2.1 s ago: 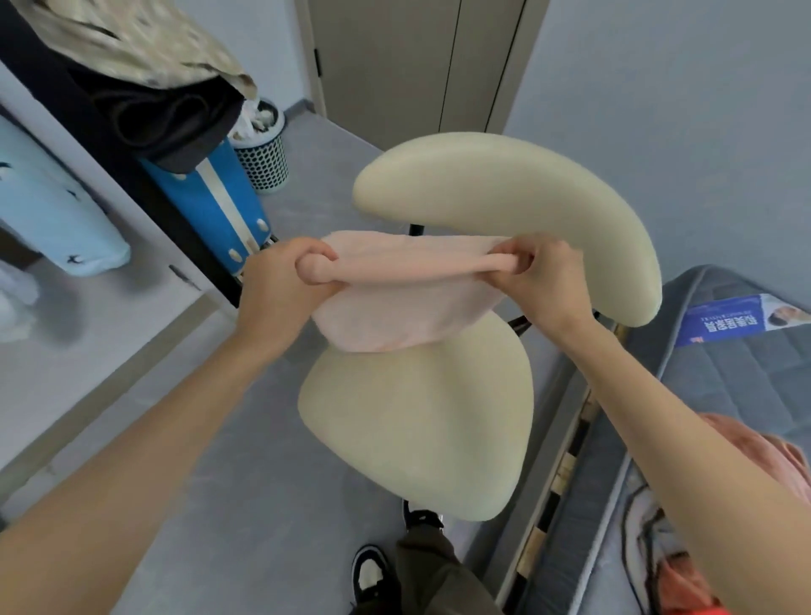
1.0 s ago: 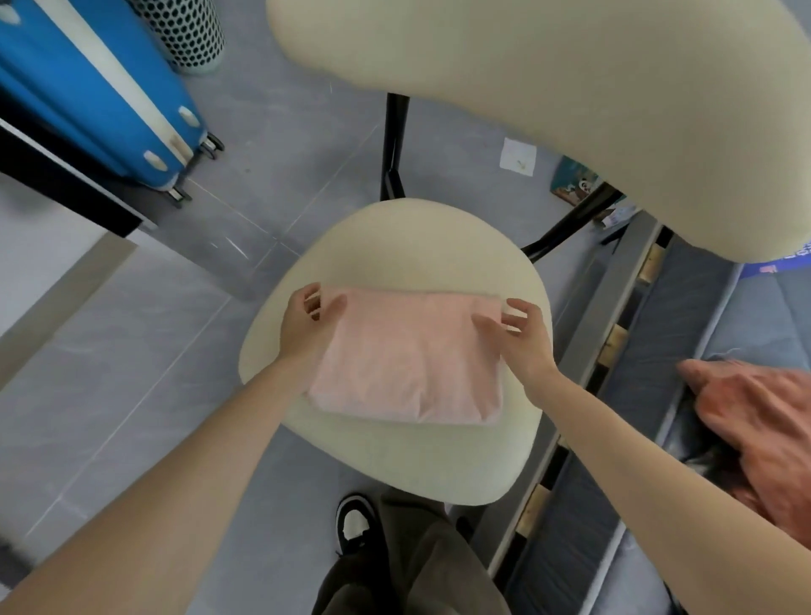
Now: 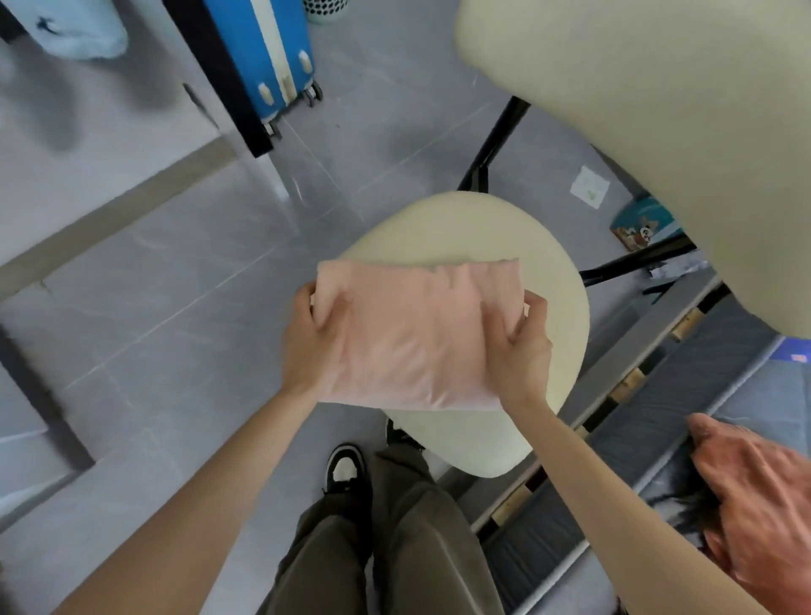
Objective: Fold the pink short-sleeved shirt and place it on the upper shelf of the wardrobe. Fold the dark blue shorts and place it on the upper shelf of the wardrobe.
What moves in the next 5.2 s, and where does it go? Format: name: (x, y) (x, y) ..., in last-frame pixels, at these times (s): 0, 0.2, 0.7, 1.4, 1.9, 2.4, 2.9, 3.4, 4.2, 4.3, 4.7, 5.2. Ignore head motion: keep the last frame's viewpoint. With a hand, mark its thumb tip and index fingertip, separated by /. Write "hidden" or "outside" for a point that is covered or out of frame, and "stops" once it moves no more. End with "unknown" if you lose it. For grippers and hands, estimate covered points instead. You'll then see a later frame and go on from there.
pink short-sleeved shirt: (416, 334) (327, 348) outside hidden hidden hidden hidden hidden hidden hidden hidden hidden
left hand: (343, 296)/(329, 285) (198, 316)/(193, 311) unknown
right hand: (492, 305)/(509, 300) (411, 295)/(430, 284) unknown

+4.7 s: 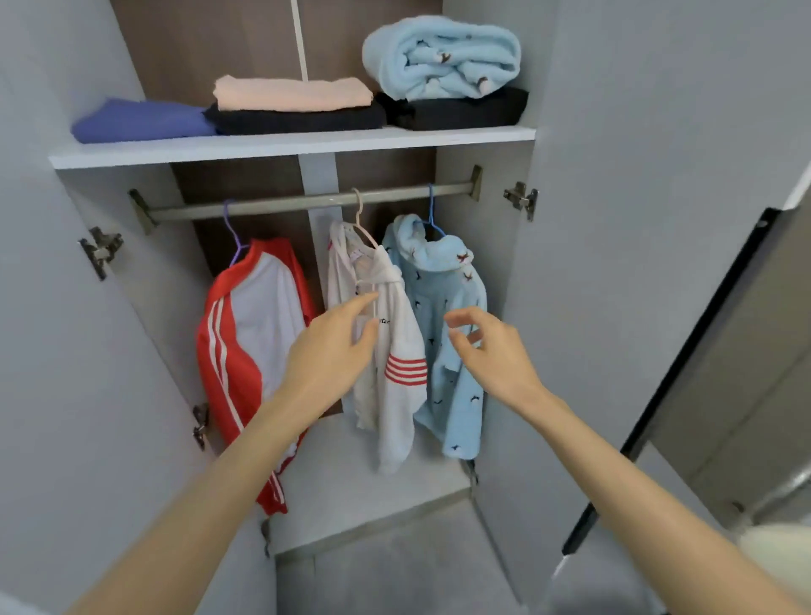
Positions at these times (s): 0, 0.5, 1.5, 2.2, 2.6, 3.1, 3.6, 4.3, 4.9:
left hand: (375, 315)/(377, 284) (541, 545)/(552, 506) unknown
right hand: (452, 330)/(442, 318) outside/(650, 604) unknown

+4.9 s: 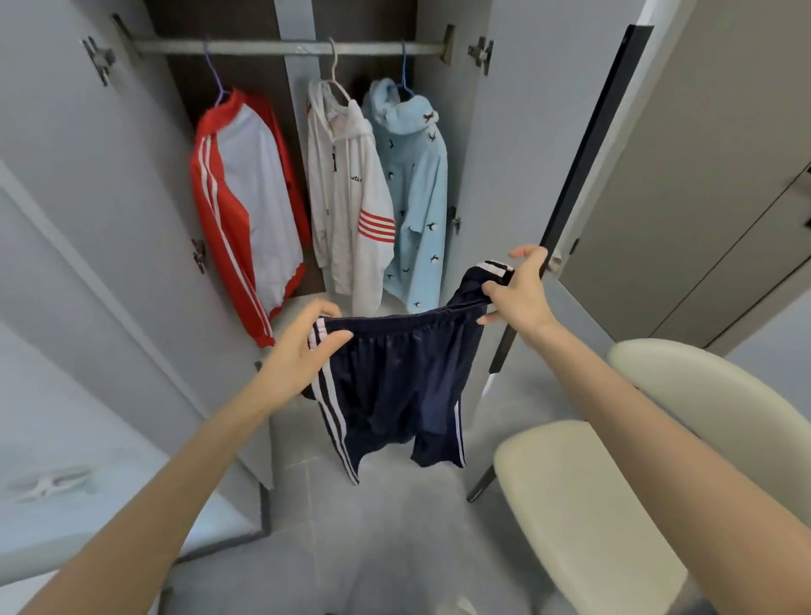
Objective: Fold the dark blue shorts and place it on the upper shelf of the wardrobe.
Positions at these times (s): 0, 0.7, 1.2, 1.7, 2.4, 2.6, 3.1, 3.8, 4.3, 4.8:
dark blue shorts with white stripes: (395, 380) (378, 451) (299, 428) (266, 423) (378, 430) (409, 412) (580, 347) (739, 498) (660, 488) (608, 486)
left hand: (348, 331)/(345, 322) (370, 355)/(371, 338) (291, 331)/(288, 327) (234, 349)/(212, 354) (362, 346)/(353, 300) (420, 321)/(407, 302) (604, 317)/(581, 288) outside (724, 561)/(700, 535) (606, 492)/(592, 487)
right hand: (492, 288)/(510, 261) (371, 317)/(366, 318) (333, 365)/(342, 310) (303, 359)/(322, 336) (422, 338)/(418, 324) (466, 320)/(462, 305) (640, 292)/(637, 282) outside (778, 554)/(760, 542) (664, 541)/(677, 526)

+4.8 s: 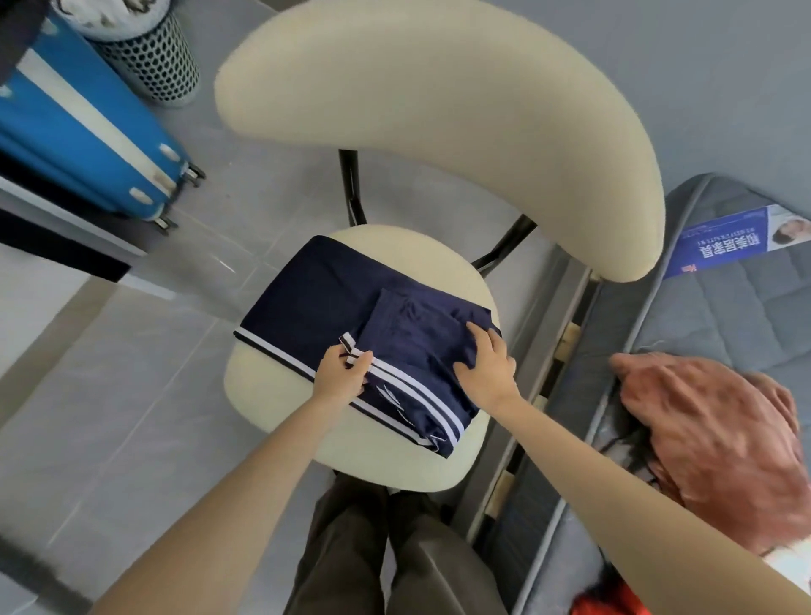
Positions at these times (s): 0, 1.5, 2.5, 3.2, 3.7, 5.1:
dark blue shorts with white stripes: (374, 336) (403, 348) (357, 327) (401, 357) (333, 334) (327, 338)
left hand: (370, 353)/(357, 350) (445, 400)/(444, 373) (342, 332)/(352, 296) (427, 380)/(434, 354) (265, 317)/(277, 324) (285, 310)/(265, 299)
right hand: (458, 362)/(469, 322) (520, 377)/(513, 369) (413, 352)/(449, 357) (514, 355)/(534, 332) (353, 329)/(353, 310) (370, 333)/(410, 310)

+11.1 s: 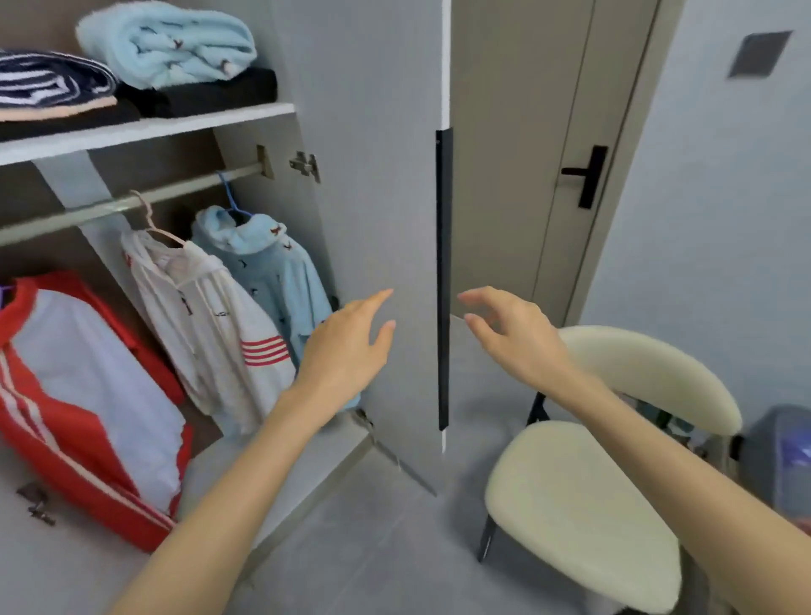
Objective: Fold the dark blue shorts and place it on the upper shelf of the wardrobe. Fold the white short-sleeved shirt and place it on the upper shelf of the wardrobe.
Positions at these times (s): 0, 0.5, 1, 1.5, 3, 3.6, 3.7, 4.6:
white short-sleeved shirt: hidden outside outside outside (707, 493) (600, 468) (631, 473) (628, 406)
left hand: (391, 315)/(389, 281) (675, 442)/(673, 408) outside outside (731, 402)/(740, 409) (591, 321)/(571, 311) (638, 358)/(612, 352) (520, 327)/(536, 335)
right hand: (469, 313)/(458, 296) (765, 500)/(752, 474) outside outside (793, 491)/(760, 449) (640, 363)/(665, 383) (619, 356)/(658, 374) (678, 292)/(689, 317)

